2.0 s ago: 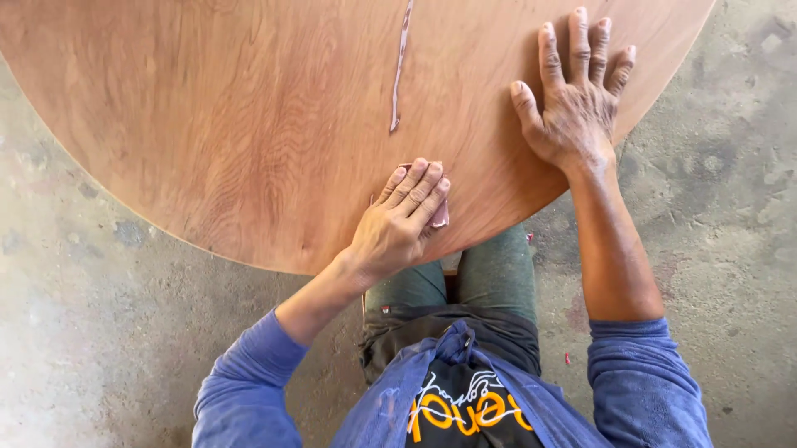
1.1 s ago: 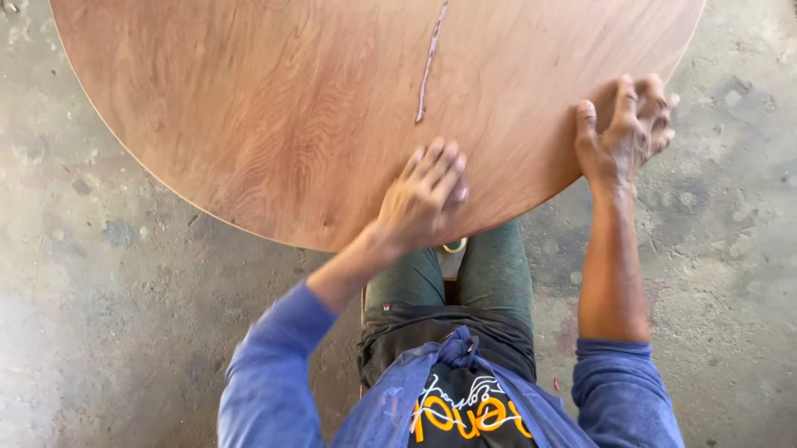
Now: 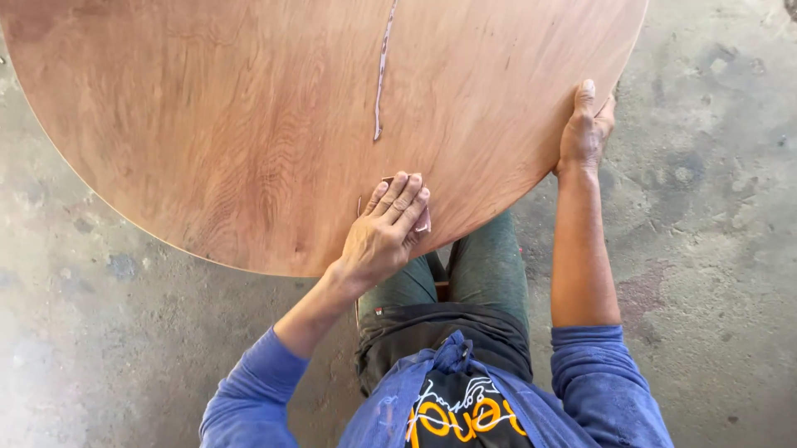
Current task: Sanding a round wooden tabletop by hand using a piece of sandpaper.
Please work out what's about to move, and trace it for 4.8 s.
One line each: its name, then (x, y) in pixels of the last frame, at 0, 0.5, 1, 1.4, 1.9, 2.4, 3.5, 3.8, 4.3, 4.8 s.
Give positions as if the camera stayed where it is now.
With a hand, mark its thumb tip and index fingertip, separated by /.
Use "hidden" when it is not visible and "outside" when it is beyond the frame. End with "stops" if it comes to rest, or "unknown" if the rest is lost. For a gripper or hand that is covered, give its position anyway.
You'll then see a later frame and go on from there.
folded piece of sandpaper: (408, 204) (448, 144) (487, 76) (460, 139) (448, 165) (461, 148) (474, 151) (392, 214) (354, 234) (409, 98)
left hand: (417, 213)/(424, 181) (458, 153)/(460, 122) (497, 91)/(495, 60) (468, 146)/(472, 119) (458, 167)/(465, 138) (467, 158)/(477, 127) (476, 171)/(487, 128) (405, 222)/(408, 192) (368, 235)/(366, 206) (397, 79)/(410, 70)
right hand: (590, 80)/(598, 74) (591, 75)/(578, 80) (592, 84)/(579, 72) (577, 117)/(557, 98) (554, 128)/(533, 113) (558, 121)/(532, 105) (560, 120)/(533, 105) (568, 115)/(542, 99) (578, 110)/(559, 96) (656, 151)/(646, 158)

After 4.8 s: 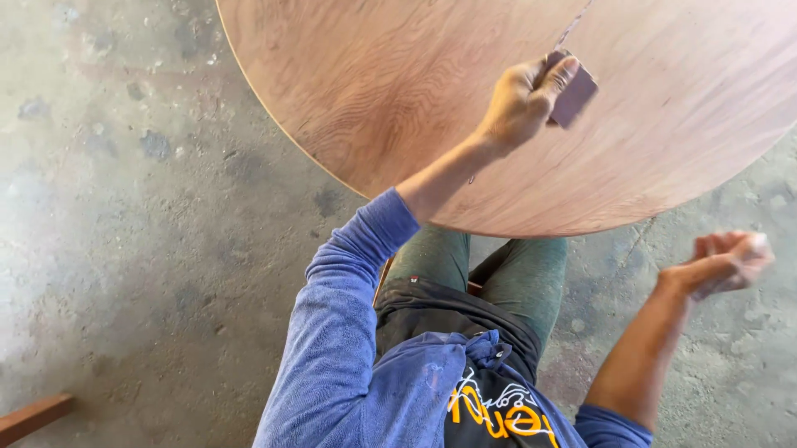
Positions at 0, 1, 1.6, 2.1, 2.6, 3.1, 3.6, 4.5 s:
folded piece of sandpaper: (568, 91) (657, 114) (652, 59) (614, 47) (583, 81) (591, 84) (642, 3) (633, 103)
left hand: (572, 67)/(579, 67) (449, 48)/(429, 11) (447, 47)/(428, 10) (446, 49)/(427, 9) (465, 27)/outside (464, 22)/outside (466, 18)/outside (463, 16)/outside
right hand: (747, 233)/(732, 237) (631, 120)/(655, 90) (622, 71)/(653, 47) (587, 67)/(613, 35) (562, 93)/(589, 59) (566, 101)/(595, 65) (620, 15)/outside (624, 115)/(632, 93)

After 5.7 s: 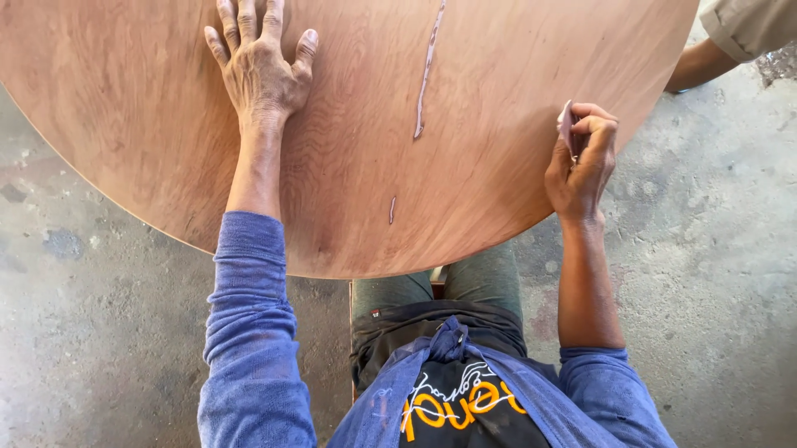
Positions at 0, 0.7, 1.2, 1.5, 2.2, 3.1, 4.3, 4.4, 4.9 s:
folded piece of sandpaper: (569, 128) (553, 105) (543, 131) (576, 19) (552, 19) hidden hidden hidden hidden
right hand: (564, 122)/(578, 130) (550, 115)/(562, 83) (529, 143)/(537, 123) (556, 23)/outside (532, 32)/(541, 18) outside (473, 4)/outside outside outside

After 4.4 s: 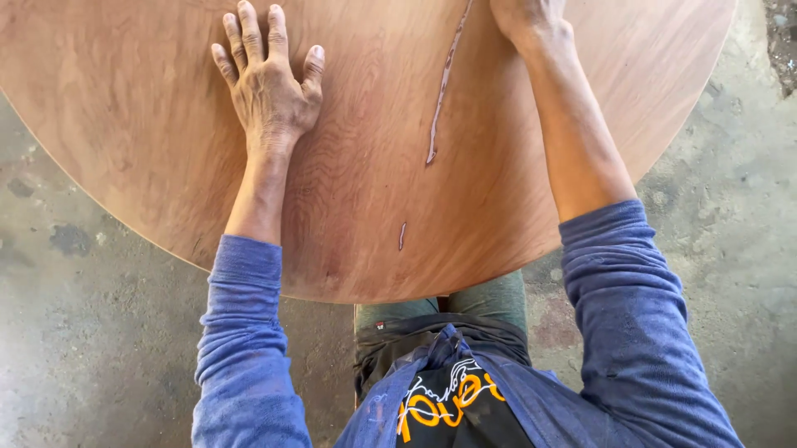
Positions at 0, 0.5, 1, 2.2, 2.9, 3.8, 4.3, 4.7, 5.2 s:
folded piece of sandpaper: hidden hidden hidden (522, 59) hidden (572, 137) (583, 118) (592, 103) (603, 85)
right hand: (480, 23)/(484, 7) (465, 22)/(472, 5) (466, 10)/outside (514, 68)/(513, 54) (544, 36)/(546, 31) (566, 146)/(566, 122) (596, 86)/(595, 72) unknown

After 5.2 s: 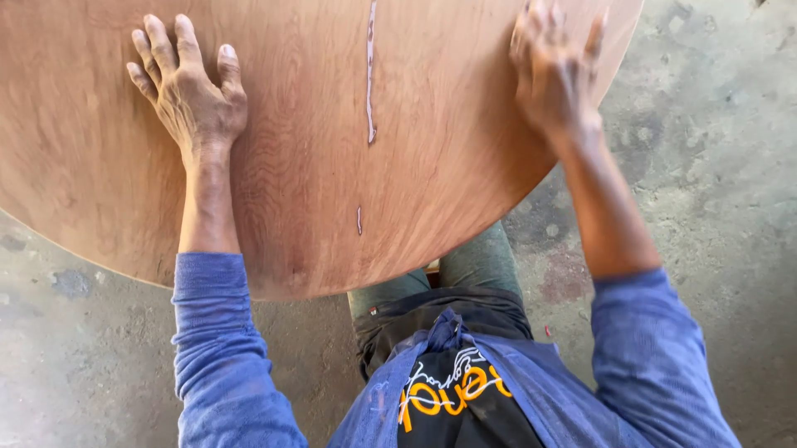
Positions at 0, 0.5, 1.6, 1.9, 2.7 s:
folded piece of sandpaper: (529, 32) (500, 188) (570, 91) (589, 64) hidden
right hand: (517, 45)/(517, 34) (485, 199)/(486, 171) unknown

